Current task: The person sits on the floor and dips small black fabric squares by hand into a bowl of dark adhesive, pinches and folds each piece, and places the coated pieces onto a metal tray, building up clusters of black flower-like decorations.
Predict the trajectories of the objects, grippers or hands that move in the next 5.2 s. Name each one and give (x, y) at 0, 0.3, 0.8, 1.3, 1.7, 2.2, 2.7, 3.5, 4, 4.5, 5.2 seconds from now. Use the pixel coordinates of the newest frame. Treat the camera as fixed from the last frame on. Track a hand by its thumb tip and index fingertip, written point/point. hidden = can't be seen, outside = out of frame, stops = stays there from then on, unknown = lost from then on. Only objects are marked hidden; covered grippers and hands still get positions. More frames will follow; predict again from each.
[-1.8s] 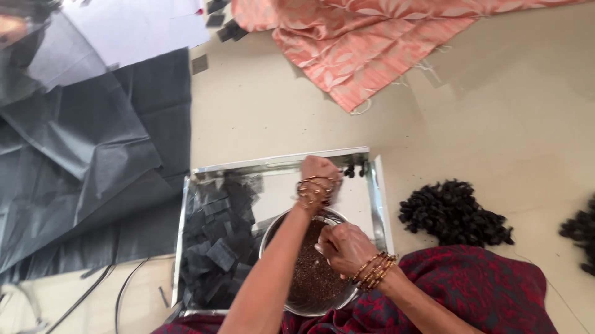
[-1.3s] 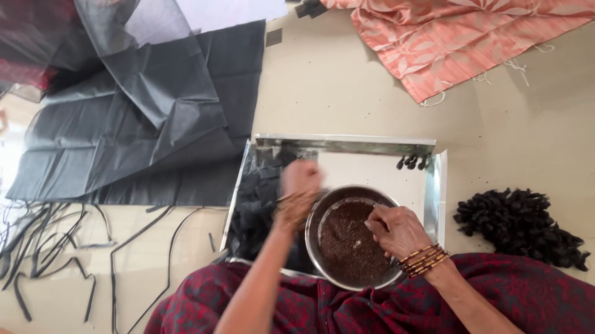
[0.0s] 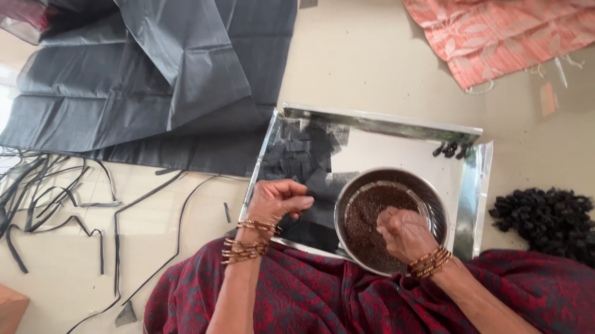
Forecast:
small black fabric square: (310, 193) (307, 190) (297, 190) (301, 191) (360, 206) (372, 221) (369, 220) (376, 231) (374, 235) (372, 228) (372, 222)
left hand: (309, 201)/(307, 197) (308, 197)/(306, 198) (299, 189)/(297, 187) (290, 177)/(290, 179) (349, 203)/(351, 193) (368, 223)/(375, 214) (367, 228)/(374, 221) (363, 230)/(369, 225) (363, 230)/(363, 227) (358, 222)/(358, 220) (352, 225)/(362, 212)
right hand: (382, 227)/(389, 231) (383, 236)/(386, 239) (380, 238)/(383, 235) (391, 252)/(383, 251) (393, 230)/(394, 226) (392, 232)/(378, 217) (388, 217)/(385, 214) (386, 227)/(380, 219) (382, 225)/(384, 226) (385, 221)/(383, 220) (394, 215)/(387, 210)

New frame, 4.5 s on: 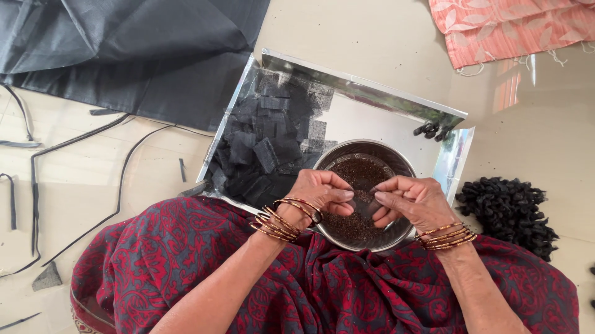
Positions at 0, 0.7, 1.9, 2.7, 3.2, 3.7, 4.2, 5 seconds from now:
small black fabric square: (363, 200) (365, 194) (366, 192) (344, 182) (365, 204) (358, 198) (369, 202) (365, 200)
left hand: (350, 193)/(349, 191) (346, 197)/(357, 183) (359, 203)/(363, 182) (333, 175)/(337, 173) (352, 194)/(358, 194) (356, 196)/(361, 198) (352, 192)/(356, 192) (353, 191)/(355, 189)
right hand: (380, 195)/(375, 194) (388, 190)/(380, 184) (379, 193)/(377, 189) (358, 228)/(352, 224) (383, 195)/(377, 188) (378, 204)/(366, 189) (392, 190)/(386, 196) (378, 196)/(376, 193)

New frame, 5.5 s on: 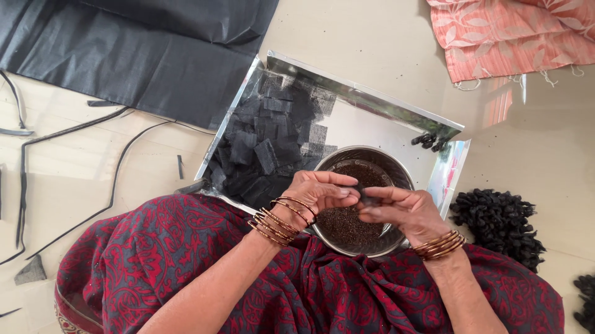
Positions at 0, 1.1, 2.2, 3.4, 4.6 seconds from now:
small black fabric square: (363, 196) (365, 201) (370, 199) (362, 216) (367, 241)
left hand: (344, 189)/(352, 183) (351, 200)/(361, 192) (361, 200)/(363, 194) (365, 218)/(365, 213) (357, 239)/(360, 233)
right hand: (377, 208)/(368, 193) (362, 213)/(364, 201) (375, 199)/(372, 199) (374, 237)/(357, 205) (374, 255)/(366, 233)

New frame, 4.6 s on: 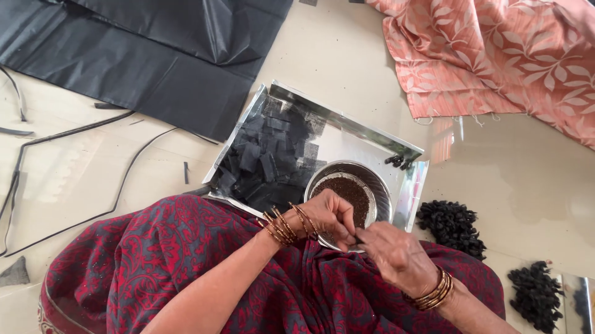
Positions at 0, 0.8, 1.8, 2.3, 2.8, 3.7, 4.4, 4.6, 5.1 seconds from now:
small black fabric square: (359, 238) (361, 233) (356, 239) (375, 240) (379, 232) (369, 248) (375, 236) (371, 249) (375, 256)
left hand: (349, 239)/(351, 233) (355, 236)/(356, 232) (351, 240)/(353, 236) (364, 247)/(362, 242) (370, 238)/(371, 232) (363, 255)/(368, 250) (366, 236)/(368, 237) (364, 246)/(367, 246) (369, 262)/(376, 260)
right hand: (366, 248)/(360, 230) (366, 240)/(366, 245) (378, 262)/(360, 232) (380, 243)/(379, 253) (388, 237)/(388, 244) (382, 265)/(378, 256) (387, 240)/(390, 220) (392, 269)/(380, 237) (381, 256)/(383, 263)

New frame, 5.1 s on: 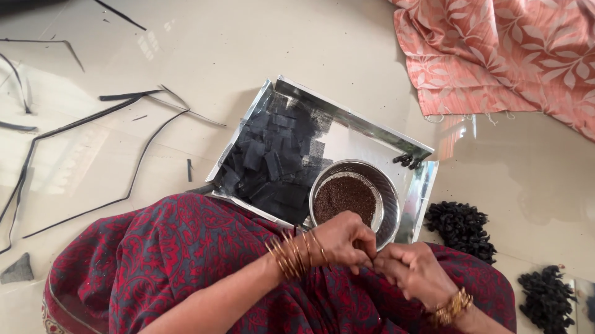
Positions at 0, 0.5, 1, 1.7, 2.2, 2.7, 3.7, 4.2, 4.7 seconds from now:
small black fabric square: (374, 261) (372, 246) (372, 264) (373, 199) (380, 167) stops
small black fabric square: hidden hidden hidden hidden hidden hidden (296, 171) (323, 171) (336, 196)
left hand: (368, 265)/(374, 264) (368, 249)/(367, 244) (365, 267)/(367, 264) (369, 200)/(368, 196) (374, 167)/(378, 171) (372, 157)/(371, 163) (296, 187)/(297, 186) (321, 175)/(317, 164) (332, 190)/(328, 187)
right hand: (380, 259)/(381, 266) (378, 246)/(383, 253) (390, 287)/(376, 260) (374, 199)/(369, 216) (354, 221)/(358, 233) (352, 225)/(357, 235) (348, 222)/(356, 226) (330, 241)/(338, 228) (341, 231)/(336, 231)

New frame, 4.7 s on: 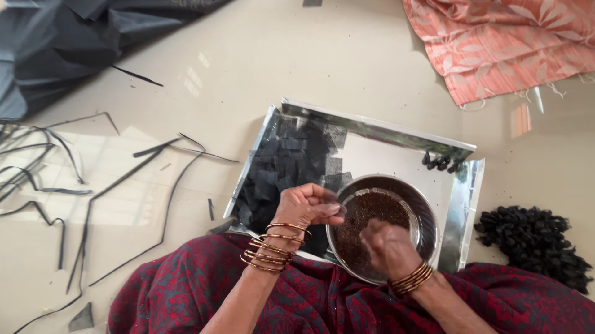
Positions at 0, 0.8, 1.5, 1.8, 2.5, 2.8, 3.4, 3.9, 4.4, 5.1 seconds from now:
small black fabric square: (341, 208) (359, 226) (361, 229) (363, 227) (363, 233) (361, 231) (362, 229) (363, 228) (361, 223) (354, 230)
left hand: (334, 203)/(333, 199) (351, 232)/(364, 228) (349, 234)/(357, 228) (349, 232)/(353, 225) (357, 225)/(352, 226) (353, 226)/(352, 225) (349, 216)/(356, 218) (359, 243)/(364, 222) (351, 224)/(354, 221) (344, 227)/(346, 223)
right hand: (370, 238)/(365, 239) (374, 240)/(368, 230) (380, 223)/(374, 221) (377, 226)/(375, 225) (368, 230)/(368, 228) (371, 226)/(368, 223) (377, 225)/(372, 222) (379, 223)/(373, 220) (366, 235)/(359, 221) (354, 236)/(352, 231)

